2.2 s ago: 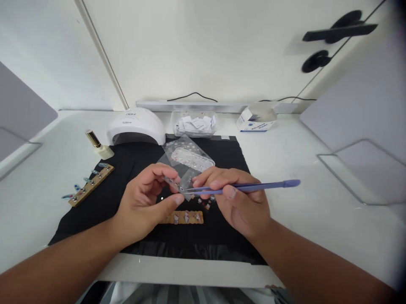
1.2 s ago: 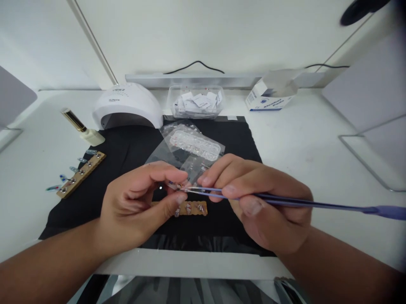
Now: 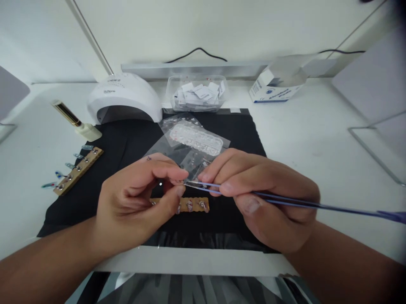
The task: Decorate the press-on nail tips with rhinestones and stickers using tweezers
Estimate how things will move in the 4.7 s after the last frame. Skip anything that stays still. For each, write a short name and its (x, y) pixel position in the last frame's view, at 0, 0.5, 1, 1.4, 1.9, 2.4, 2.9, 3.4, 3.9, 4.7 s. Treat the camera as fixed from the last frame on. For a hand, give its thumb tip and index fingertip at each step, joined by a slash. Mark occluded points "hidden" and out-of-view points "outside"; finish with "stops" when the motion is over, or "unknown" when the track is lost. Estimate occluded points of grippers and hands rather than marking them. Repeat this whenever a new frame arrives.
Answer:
purple tweezers: (295, 202) (298, 195) (297, 195) (293, 193) (293, 191) (289, 184) (290, 181) (287, 181) (282, 181) (275, 175)
left hand: (181, 184)/(192, 179) (182, 185)/(191, 180) (182, 186)/(191, 181) (181, 185)/(190, 181) (181, 186)/(190, 182) (183, 187)/(191, 184) (182, 189)/(192, 187) (182, 190)/(191, 188) (182, 192)/(193, 188) (183, 195)/(195, 193)
right hand: (232, 195)/(217, 204) (231, 191)/(220, 200) (233, 194)/(221, 200) (233, 193)/(222, 202) (234, 191)/(221, 200) (237, 185)/(221, 197) (238, 183)/(223, 196) (237, 186)/(225, 199) (234, 185)/(220, 197) (236, 183)/(228, 198)

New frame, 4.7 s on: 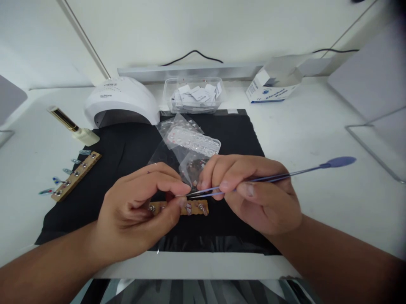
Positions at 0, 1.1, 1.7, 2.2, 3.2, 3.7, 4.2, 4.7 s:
purple tweezers: (271, 178) (267, 168) (347, 162) (251, 167) (256, 166) (247, 166) (245, 166) (242, 164)
tiny white nail sticker: hidden (190, 192) (221, 201) (210, 209) (211, 209) (207, 209) stops
left hand: (181, 199)/(192, 197) (167, 174)/(175, 164) (153, 163)/(161, 143) (205, 218)/(196, 205) (204, 205)/(212, 199) (202, 203)/(210, 200) (201, 204)/(210, 202) (201, 204)/(206, 197)
right hand: (234, 186)/(225, 203) (236, 169)/(226, 172) (270, 171)/(260, 174) (230, 180)/(228, 181) (229, 182)/(230, 184) (225, 181)/(223, 183) (224, 181)/(222, 183) (221, 179)/(219, 180)

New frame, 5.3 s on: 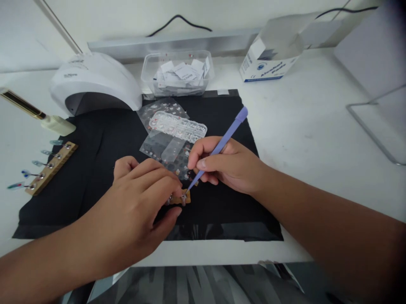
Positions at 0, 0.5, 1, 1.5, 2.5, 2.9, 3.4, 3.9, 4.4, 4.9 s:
purple tweezers: (218, 149) (218, 148) (219, 148) (221, 147) (233, 141) (234, 140) (240, 132) (244, 149) hidden (272, 176)
clear nail sticker sheet: (161, 148) (161, 148) (161, 148) (161, 148) (161, 148) (161, 148) (161, 148) (168, 145) (168, 160) (167, 160)
left hand: (174, 201)/(179, 201) (181, 201)/(184, 204) (184, 203)/(183, 203) (184, 201)/(189, 204) (172, 190)/(192, 202) (157, 174)/(179, 172) (164, 155)/(155, 122) (159, 146)/(151, 144) (160, 161)/(155, 158) (173, 195)/(168, 173)
right hand: (197, 165)/(194, 167) (197, 165)/(193, 167) (197, 166)/(193, 168) (201, 162)/(198, 164) (217, 145)/(215, 147) (220, 141)/(216, 141) (218, 135)/(215, 143) (217, 155)/(213, 160) unknown

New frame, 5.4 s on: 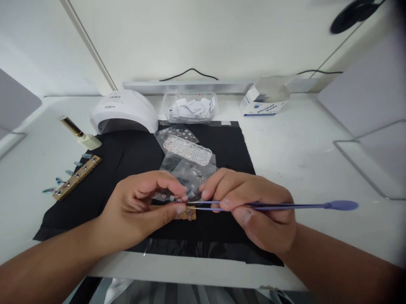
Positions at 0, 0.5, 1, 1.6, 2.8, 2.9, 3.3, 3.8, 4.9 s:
purple tweezers: (271, 206) (288, 213) (289, 221) (276, 218) (273, 210) (273, 211) (273, 211) (275, 205) (273, 201)
clear nail sticker sheet: (186, 178) (194, 175) (194, 178) (192, 177) (193, 175) (193, 175) (192, 177) (193, 177) (194, 174)
left hand: (183, 206)/(187, 197) (187, 210)/(198, 190) (189, 210)/(203, 193) (190, 207)/(204, 192) (187, 208)/(202, 199) (187, 208)/(202, 199) (184, 207)/(201, 199) (186, 206)/(199, 201) (188, 206)/(204, 201)
right hand: (234, 207)/(219, 217) (243, 215)/(225, 220) (237, 219)/(224, 226) (240, 218)/(223, 227) (240, 214)/(225, 222) (240, 213)/(224, 221) (238, 213)/(225, 223) (239, 210)/(224, 221) (236, 207)/(223, 219)

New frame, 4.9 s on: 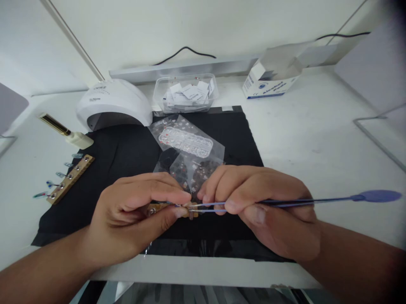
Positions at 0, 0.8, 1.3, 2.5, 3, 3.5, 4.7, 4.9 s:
purple tweezers: (293, 203) (287, 199) (282, 197) (273, 187) (271, 183) (261, 180) (245, 178) (245, 178)
clear nail sticker sheet: (189, 171) (189, 172) (185, 171) (183, 173) (181, 173) (173, 170) stops
left hand: (186, 208)/(203, 204) (187, 208)/(202, 201) (182, 203)/(192, 193) (185, 206)/(193, 194) (181, 201)/(190, 191) (147, 156)/(146, 131) (190, 220)/(195, 219) (189, 218)/(196, 218)
right hand: (243, 209)/(227, 226) (243, 205)/(226, 213) (236, 197)/(219, 199) (238, 187)/(225, 188) (240, 183)/(228, 186) (226, 187)/(221, 194) (211, 193)/(205, 200) (211, 194)/(204, 201)

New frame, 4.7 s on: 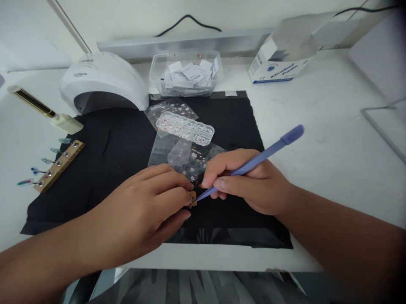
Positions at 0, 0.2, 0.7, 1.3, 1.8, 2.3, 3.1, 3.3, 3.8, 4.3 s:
purple tweezers: (251, 165) (250, 165) (249, 164) (249, 163) (257, 151) (265, 140) (270, 133) (269, 134) (269, 130) (273, 124)
left hand: (189, 209)/(193, 207) (187, 207)/(195, 207) (189, 209)/(197, 211) (190, 208)/(196, 209) (189, 209)/(199, 207) (182, 199)/(193, 198) (179, 198)/(199, 205) (181, 197)/(198, 206) (145, 141)/(152, 131) (150, 137)/(149, 125)
right hand: (211, 181)/(206, 189) (211, 182)/(204, 189) (212, 180)/(205, 189) (212, 181)/(207, 187) (222, 165)/(222, 167) (231, 147)/(233, 151) (236, 136)/(239, 139) (235, 134)/(238, 140) (242, 126)/(240, 134) (237, 118)/(235, 124)

